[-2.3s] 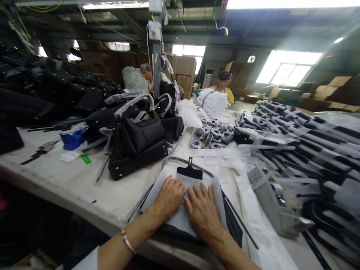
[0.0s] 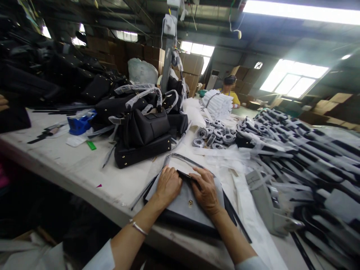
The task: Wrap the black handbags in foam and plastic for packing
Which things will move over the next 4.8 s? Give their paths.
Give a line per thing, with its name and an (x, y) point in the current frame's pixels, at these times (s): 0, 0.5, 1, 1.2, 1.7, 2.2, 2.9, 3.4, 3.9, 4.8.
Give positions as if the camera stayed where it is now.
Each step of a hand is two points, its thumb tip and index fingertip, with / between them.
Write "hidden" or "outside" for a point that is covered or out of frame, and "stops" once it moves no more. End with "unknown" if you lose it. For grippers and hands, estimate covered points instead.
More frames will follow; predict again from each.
black handbag with gold clasp: (187, 201) (187, 203) (188, 204) (188, 204) (188, 203) (187, 207) stops
left hand: (179, 176)/(179, 177) (172, 174)/(178, 170) (173, 174)/(180, 171) (185, 184)/(186, 186) (192, 202)/(193, 201) (191, 203)/(190, 203) (188, 215)/(194, 214) (185, 211)/(192, 199) (187, 211)/(195, 207) (185, 212)/(193, 211)
right hand: (193, 180)/(189, 175) (193, 201)/(186, 194) (192, 208)/(189, 199) (194, 202)/(190, 195) (199, 195)/(194, 193) (197, 201)/(194, 195) (195, 204)/(192, 201) (197, 203)/(191, 200) (194, 207)/(193, 205) (192, 206)/(185, 204)

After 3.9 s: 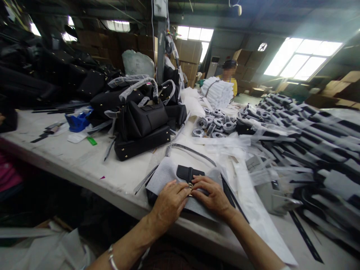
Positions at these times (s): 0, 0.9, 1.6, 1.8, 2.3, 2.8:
left hand: (186, 196)/(193, 192) (184, 197)/(192, 195) (188, 201)/(192, 198) (190, 204)/(191, 200) (184, 199)/(191, 201) (182, 197)/(190, 188)
right hand: (193, 192)/(192, 190) (191, 191)/(184, 190) (191, 191)/(187, 191) (190, 192)/(187, 193) (188, 191)/(189, 193) (193, 186)/(190, 183)

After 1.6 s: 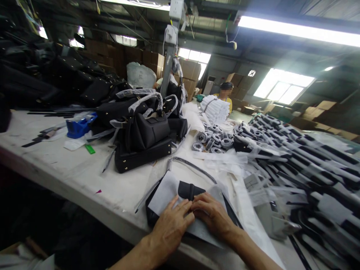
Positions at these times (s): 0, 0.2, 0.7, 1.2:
left hand: (191, 223)/(194, 219) (192, 226)/(193, 222) (186, 220)/(193, 223) (184, 217)/(193, 207)
right hand: (194, 211)/(190, 211) (193, 212)/(189, 213) (190, 211)/(191, 213) (195, 205)/(192, 201)

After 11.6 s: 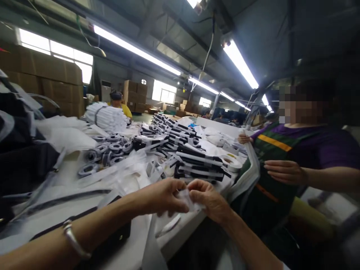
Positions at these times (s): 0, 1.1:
translucent white wrapping strip: (187, 200) (259, 208)
left hand: (187, 211)/(187, 203) (208, 206)/(202, 206)
right hand: (191, 196)/(186, 189) (269, 176)/(270, 174)

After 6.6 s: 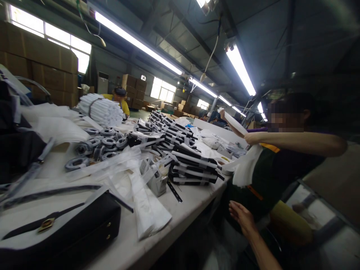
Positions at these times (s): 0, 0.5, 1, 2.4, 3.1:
black handbag with gold clasp: (62, 229) (62, 229) (62, 229) (68, 256) (63, 266)
white foam sheet: (48, 214) (48, 214) (48, 214) (31, 252) (33, 258)
right hand: (230, 203)/(231, 202) (225, 204)/(226, 203) (184, 213)/(184, 214) outside/(55, 241) outside

